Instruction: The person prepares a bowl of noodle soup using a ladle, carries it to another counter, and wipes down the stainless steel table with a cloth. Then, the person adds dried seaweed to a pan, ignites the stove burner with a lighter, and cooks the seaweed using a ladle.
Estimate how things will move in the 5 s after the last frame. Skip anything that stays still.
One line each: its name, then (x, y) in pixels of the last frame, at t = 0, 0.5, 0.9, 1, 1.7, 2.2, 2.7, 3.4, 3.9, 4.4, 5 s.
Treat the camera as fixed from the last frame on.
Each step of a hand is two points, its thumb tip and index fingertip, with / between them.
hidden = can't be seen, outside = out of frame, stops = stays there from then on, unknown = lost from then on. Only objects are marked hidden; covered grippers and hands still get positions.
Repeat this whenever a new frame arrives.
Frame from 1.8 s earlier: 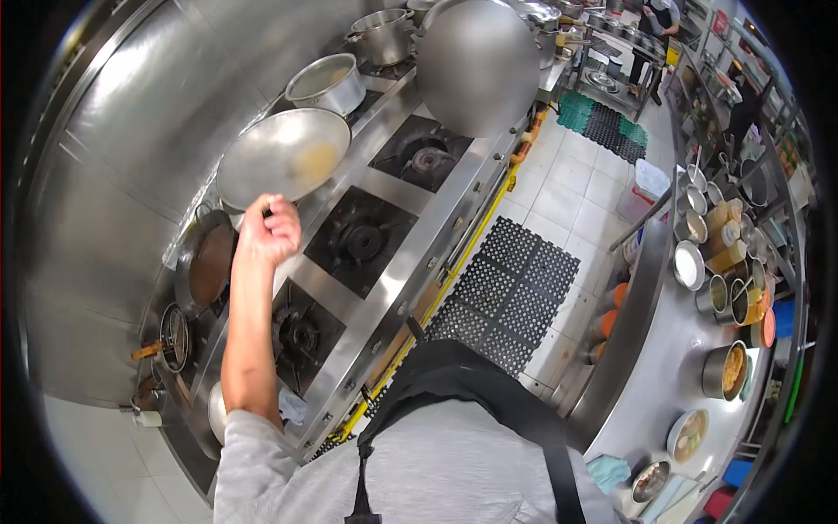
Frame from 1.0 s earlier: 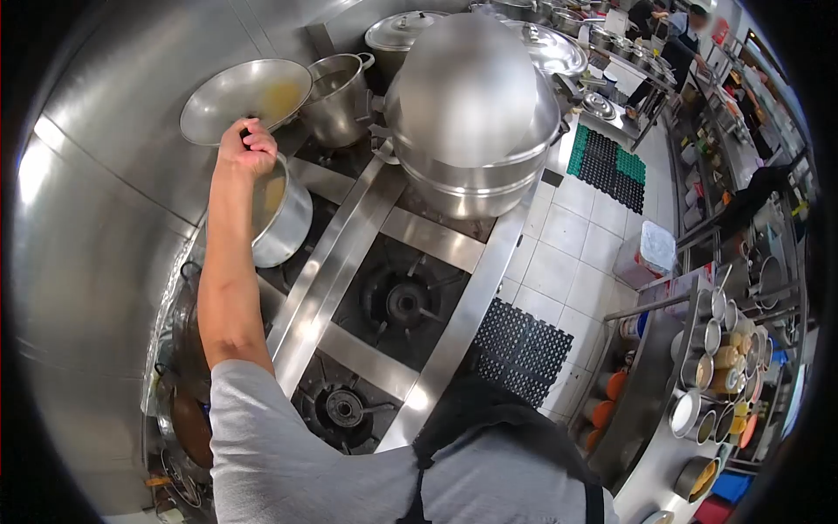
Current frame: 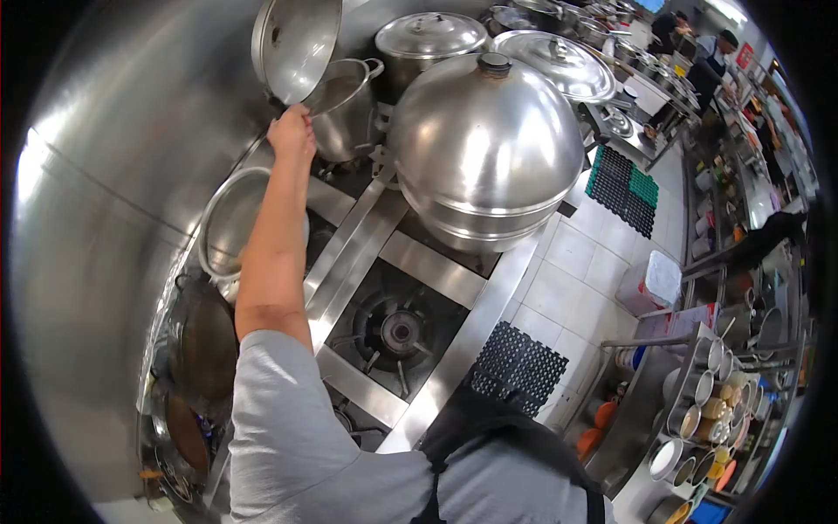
silver wok with short black handle: (297, 46) (261, 387) outside outside outside outside hidden hidden hidden hidden hidden
steel ladle with wooden handle: hidden hidden (532, 419) (480, 454) outside outside hidden hidden hidden hidden hidden
left hand: (304, 107)/(301, 116) (333, 403)/(332, 415) outside outside outside unknown
right hand: (565, 426)/(560, 428) (589, 414)/(583, 416) (565, 451)/(554, 444) (536, 485)/(524, 472) outside unknown

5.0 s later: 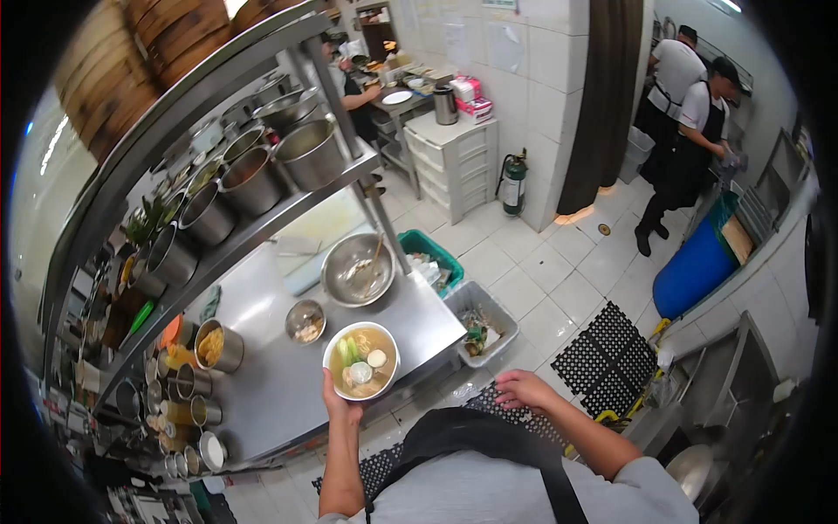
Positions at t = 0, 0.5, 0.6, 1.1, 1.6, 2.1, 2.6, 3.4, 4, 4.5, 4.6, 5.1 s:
white bowl of noodle soup: (361, 360) (438, 285) (453, 263) (483, 197) (476, 160) (450, 128) (425, 103) (393, 91) stops
left hand: (322, 368)/(345, 357) (403, 285)/(421, 277) (420, 262)/(435, 256) (459, 195)/(468, 195) (459, 158)/(465, 160) (428, 128)/(436, 132) (406, 102)/(412, 107) (376, 89)/(384, 95) (381, 92)/(383, 100) (400, 127)/(400, 130) (420, 138)/(419, 145) (483, 185)/(486, 196)
right hand: (500, 384)/(497, 382) (584, 304)/(583, 312) (596, 316)/(598, 322) (625, 350)/(627, 351) (582, 168)/(580, 172) (463, 111)/(464, 121) (437, 92)/(438, 96) (404, 83)/(406, 86) (403, 88)/(408, 90) (424, 99)/(422, 104) (431, 105)/(430, 110) (450, 82)/(448, 91)

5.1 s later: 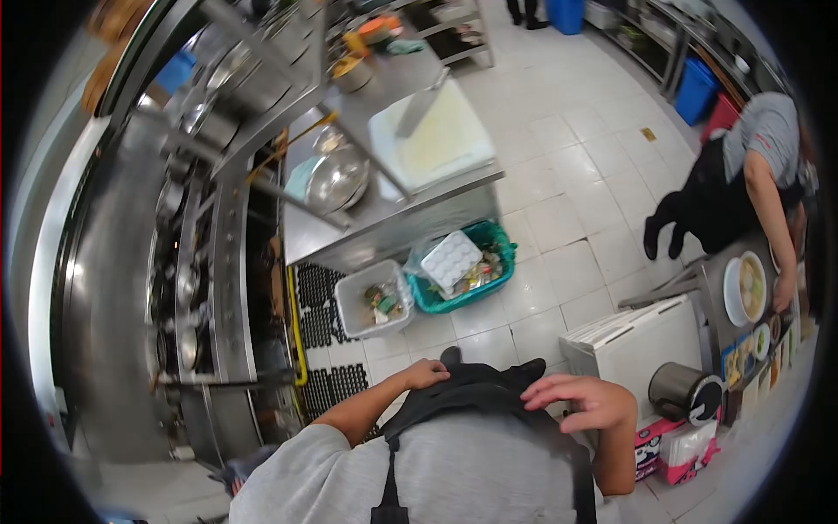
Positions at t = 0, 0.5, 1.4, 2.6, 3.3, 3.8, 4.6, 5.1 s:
light teal cloth: (301, 179) (301, 179) (301, 179) (299, 177) (317, 240) (330, 186) (392, 122) (383, 110)
small steel bowl of chopped ingredients: (330, 140) (330, 140) (330, 140) (330, 140) (330, 140) (325, 130) (277, 133) (270, 149)
left hand: (448, 377)/(443, 373) (339, 418)/(343, 421) (290, 360)/(296, 361) (240, 316)/(245, 318) (282, 170)/(290, 174) (316, 131)/(324, 134) (268, 138)/(276, 137) (261, 153)/(267, 153)
right hand: (558, 431)/(533, 408) (162, 386)/(191, 427) (191, 313)/(198, 320) (254, 202)/(272, 192) (291, 223)/(303, 220) (311, 165)/(321, 162) (363, 101)/(376, 98) (356, 88)/(363, 79)

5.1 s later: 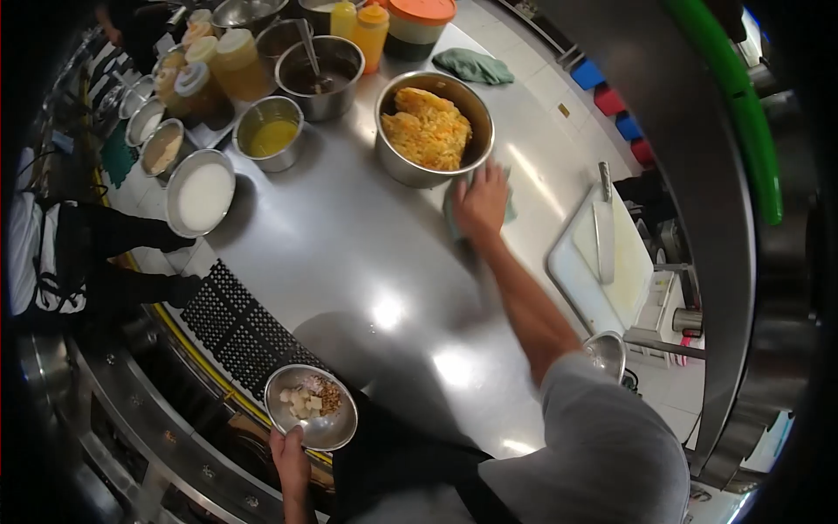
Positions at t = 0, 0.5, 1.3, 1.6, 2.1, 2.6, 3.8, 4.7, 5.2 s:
light teal cloth: (478, 206) (346, 150) (371, 257) (403, 372) (554, 374) (536, 289) (603, 326) (575, 340) (621, 387)
small steel bowl of chopped ingredients: (310, 407) (283, 429) (258, 413) (280, 405) (403, 372) stops
steel colander with a chopstick: (604, 356) (604, 356) (604, 356) (604, 356) (604, 356) (604, 356) (546, 335) (472, 310) (528, 378)
left hand: (295, 430)/(296, 413) (272, 449)/(268, 427) (241, 431)/(242, 408) (259, 425)/(258, 400) (370, 387)/(375, 373) (406, 397)/(396, 365) (495, 350)/(485, 348) (382, 331)/(380, 327) (483, 399)/(473, 398)
right hand: (462, 180)/(479, 159) (318, 157)/(335, 130) (325, 268)/(361, 231) (374, 398)/(393, 361) (533, 373)/(554, 354) (507, 290)/(528, 271) (593, 326)/(593, 314) (553, 342)/(559, 333) (609, 377)/(613, 367)

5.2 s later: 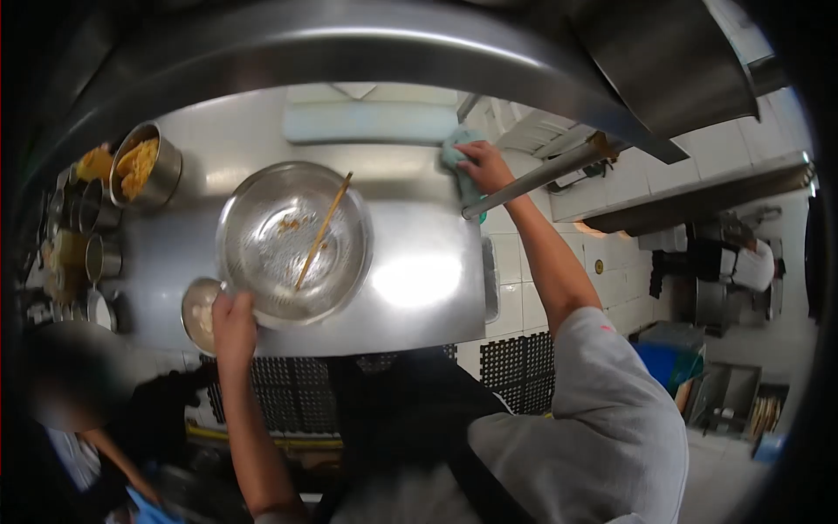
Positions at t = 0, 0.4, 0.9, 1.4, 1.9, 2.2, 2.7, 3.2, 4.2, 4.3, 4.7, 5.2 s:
light teal cloth: (463, 157) (483, 268) (383, 336) (435, 276) hidden hidden hidden hidden hidden hidden hidden hidden
small steel bowl of chopped ingredients: (204, 316) (204, 316) (204, 316) (204, 316) (204, 316) (204, 316) (198, 325) (185, 370) (177, 468) (177, 468) hidden hidden
steel colander with a chopstick: (293, 244) (390, 182) (401, 159) (401, 159) (401, 159) (401, 159) hidden hidden hidden hidden hidden hidden
left hand: (245, 295)/(248, 300) (360, 224)/(363, 223) (308, 264)/(297, 256) (216, 337)/(223, 345) (190, 392)/(200, 385) (246, 428)/(254, 427) (317, 479)/(327, 475) (359, 476)/(367, 475) (372, 490)/(373, 486) (372, 491)/(373, 487) (386, 499)/(387, 493) (523, 503)/(521, 489)
right hand: (465, 161)/(460, 148) (483, 271)/(477, 250) (400, 359)/(380, 356) (450, 306)/(432, 264) (409, 283)/(400, 245) (249, 334)/(279, 302) (200, 296)/(228, 296) (197, 326)/(205, 323) (233, 452)/(241, 438) (217, 460)/(223, 446) (179, 437)/(184, 431) (252, 504)/(255, 499)

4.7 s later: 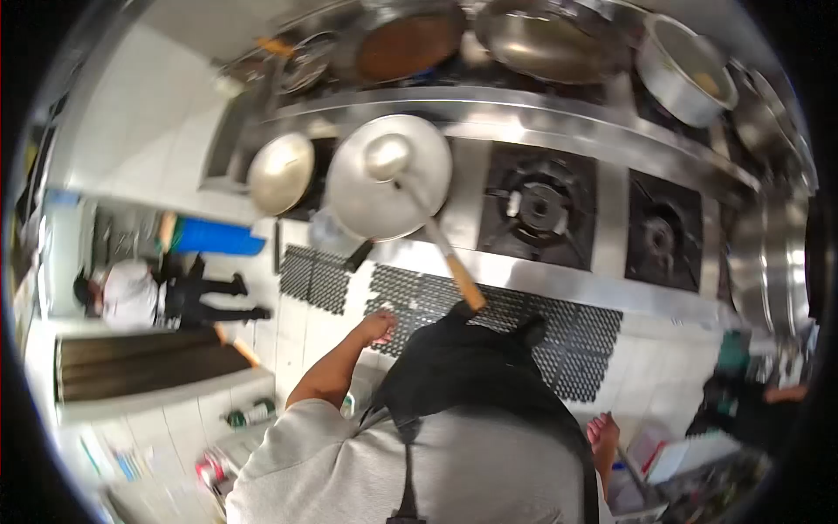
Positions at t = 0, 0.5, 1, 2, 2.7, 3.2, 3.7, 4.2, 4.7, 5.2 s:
steel ladle with wooden handle: (427, 220) (427, 220) (394, 229) (670, 382) (747, 119) (745, 105) (768, 121) (770, 208) (759, 217) (744, 114)
golden-tinted pan with long black handle: (280, 173) (280, 173) (278, 176) (635, 254) (699, 149) (712, 142) (723, 146) stops
left hand: (394, 321)/(395, 321) (269, 261)/(275, 272) (280, 237)/(278, 248) (535, 360)/(531, 354) (657, 236)/(651, 231) (683, 228)/(676, 224) (705, 239)/(698, 233) (708, 245)/(700, 237) (701, 244)/(693, 239) (695, 238)/(687, 233)
right hand: (607, 415)/(600, 412) (559, 351)/(548, 358) (379, 275)/(382, 268) (591, 475)/(608, 444) (752, 150)/(752, 158) (766, 112)/(751, 111) unknown

